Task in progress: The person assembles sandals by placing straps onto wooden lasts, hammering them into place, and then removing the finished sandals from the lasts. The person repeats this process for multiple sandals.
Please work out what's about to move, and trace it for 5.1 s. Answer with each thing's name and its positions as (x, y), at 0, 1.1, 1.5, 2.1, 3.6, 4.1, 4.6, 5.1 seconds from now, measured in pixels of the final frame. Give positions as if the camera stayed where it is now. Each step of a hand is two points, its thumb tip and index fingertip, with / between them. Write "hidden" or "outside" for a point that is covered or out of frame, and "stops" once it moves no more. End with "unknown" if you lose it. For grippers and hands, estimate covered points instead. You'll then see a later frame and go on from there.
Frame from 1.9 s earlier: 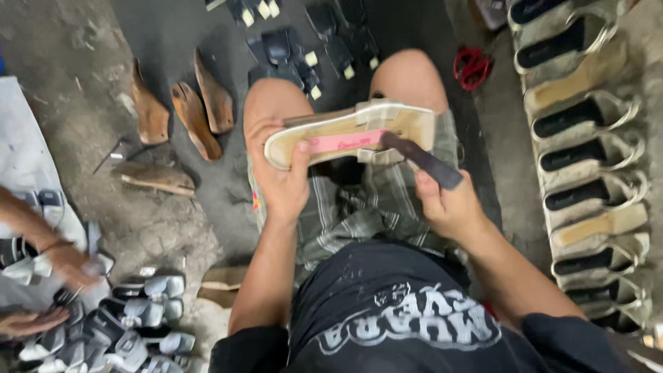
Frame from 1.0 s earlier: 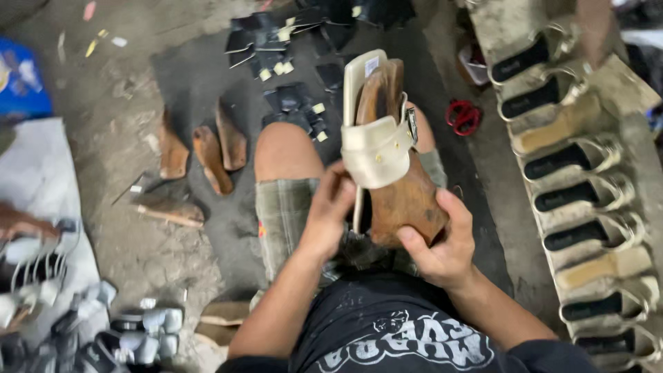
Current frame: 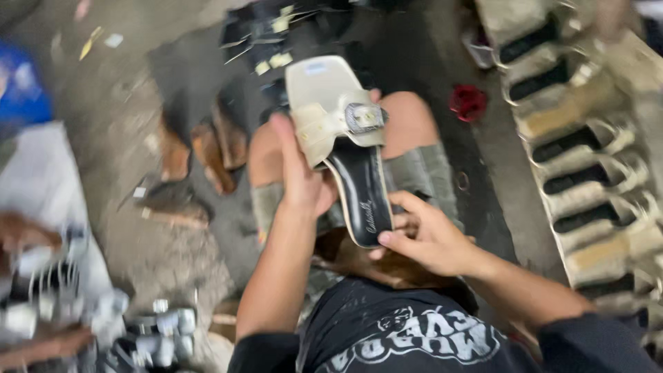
cobbler's hammer: (423, 227) (423, 227) (423, 227) (443, 275) (452, 258) stops
cream buckled sandal: (342, 145) (510, 34) (526, 28) stops
wooden shoe last: (378, 264) (415, 261) (416, 261) (385, 229) (374, 222) (367, 226) (387, 161) (373, 196)
cream-edged sandal sole: hidden hidden hidden hidden hidden (315, 189) (294, 173) (330, 164)
left hand: (271, 127)/(341, 104) (399, 287)/(396, 243) (397, 301)/(398, 236) (369, 265)/(363, 208) (352, 247)/(352, 196) (294, 138)/(317, 118) (259, 185)/(299, 154) (321, 179)/(375, 167)
right hand: (385, 233)/(373, 202) (485, 49)/(482, 49) (453, 132)/(449, 133) (454, 293)/(458, 286) outside (369, 243)/(357, 212) (426, 206)/(424, 169) (413, 232)/(404, 197)

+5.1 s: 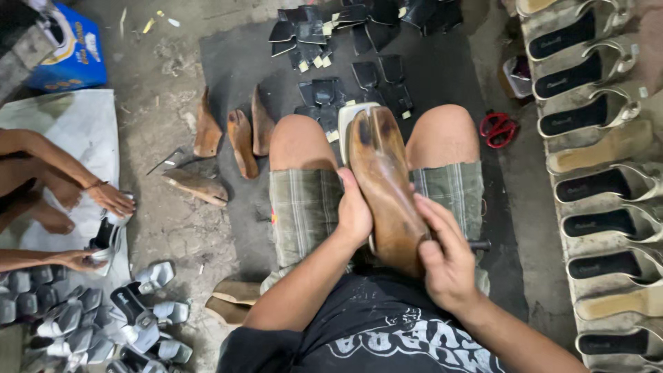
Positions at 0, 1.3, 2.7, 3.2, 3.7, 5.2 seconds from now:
wooden shoe last: (387, 192) (382, 224) (343, 191) (327, 197) hidden (410, 198)
cream-edged sandal sole: (350, 155) (375, 156) (332, 168) (345, 181) hidden (414, 116)
cream buckled strap with black lining: hidden hidden (416, 94) (446, 142) hidden (404, 178)
left hand: (339, 169)/(396, 166) (383, 173)/(382, 154) (337, 169)/(331, 164) (316, 169)/(316, 153) (383, 144)/(383, 132) (390, 161)/(399, 102)
right hand: (423, 234)/(418, 198) (412, 151)/(412, 133) (428, 107)/(428, 95) (439, 153)/(448, 153) (423, 159)/(442, 122) (464, 168)/(459, 170)

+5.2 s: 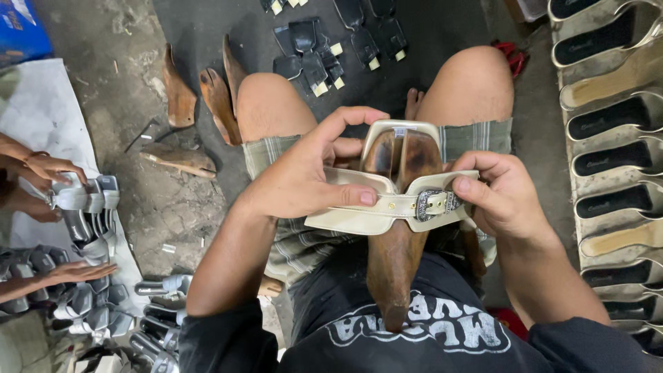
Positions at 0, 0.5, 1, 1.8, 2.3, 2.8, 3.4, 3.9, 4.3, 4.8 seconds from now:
wooden shoe last: (399, 228) (403, 234) (424, 245) (394, 241) (384, 239) (379, 239) (363, 236) (367, 256) (394, 250) (435, 258)
cream-edged sandal sole: (402, 128) (409, 135) (437, 140) (397, 145) (373, 143) (364, 148) (339, 145) (342, 170) (379, 170) (405, 234)
cream buckled strap with black lining: (392, 204) (399, 211) (424, 212) (403, 218) (394, 213) (384, 213) (362, 204) (370, 237) (403, 235) (440, 206)
left hand: (374, 201)/(383, 118) (370, 202)/(369, 142) (378, 178)/(389, 175) (358, 214)/(351, 188) (387, 215)/(395, 176) (384, 215)/(391, 177) (348, 198)/(357, 167) (350, 233)/(369, 190) (397, 236)/(364, 133) (407, 220)/(400, 221)
right hand: (460, 183)/(454, 182) (465, 186)/(463, 184) (501, 190)/(481, 172) (453, 194)/(453, 196) (436, 184)/(429, 183) (425, 177)/(412, 180) (411, 202)/(399, 173) (397, 229)/(378, 224) (407, 172)/(388, 162) (448, 138)/(469, 156)

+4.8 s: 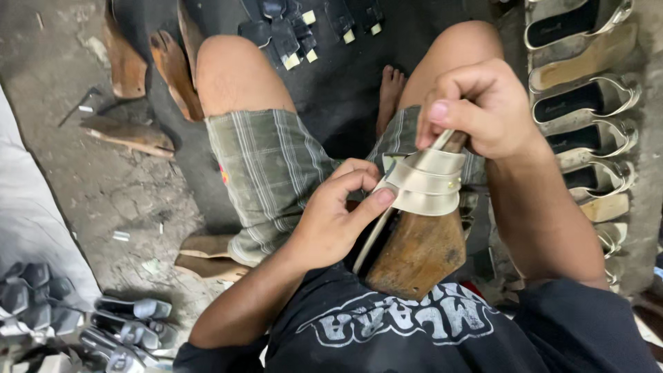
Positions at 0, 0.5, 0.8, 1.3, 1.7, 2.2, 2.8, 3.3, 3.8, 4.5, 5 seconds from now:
cobbler's hammer: (459, 222) (459, 222) (459, 222) (459, 222) (459, 222) (459, 222) (529, 238) (475, 146) (480, 141) (556, 127) (543, 233)
wooden shoe last: (420, 236) (420, 293) hidden hidden hidden (417, 150) hidden hidden hidden hidden hidden
cream-edged sandal sole: (388, 212) (421, 245) (399, 171) (386, 165) (382, 170) (374, 104) (353, 89) (354, 95) (360, 88) (353, 86) (356, 92)
cream buckled strap with black lining: (425, 183) (472, 263) (400, 160) (386, 159) (382, 163) (410, 103) (387, 92) (388, 96) (390, 86) (381, 88) (381, 94)
left hand: (391, 198)/(381, 199) (424, 268)/(457, 225) (409, 197)/(402, 158) (385, 202)/(378, 144) (380, 172)/(363, 130) (291, 108)/(274, 62) (318, 84)/(272, 55) (315, 98)/(277, 73) (314, 97)/(273, 74) (304, 87)/(271, 63) (305, 85)/(273, 61)
right hand: (436, 111)/(454, 131) (586, 207)/(523, 203) (467, 154)/(437, 103) (408, 172)/(403, 126) (394, 182)/(401, 130) (423, 170)/(442, 144) (473, 213)/(469, 187) (406, 161)/(402, 146) (431, 159)/(427, 149) (470, 149)/(453, 140) (437, 195)/(439, 185)

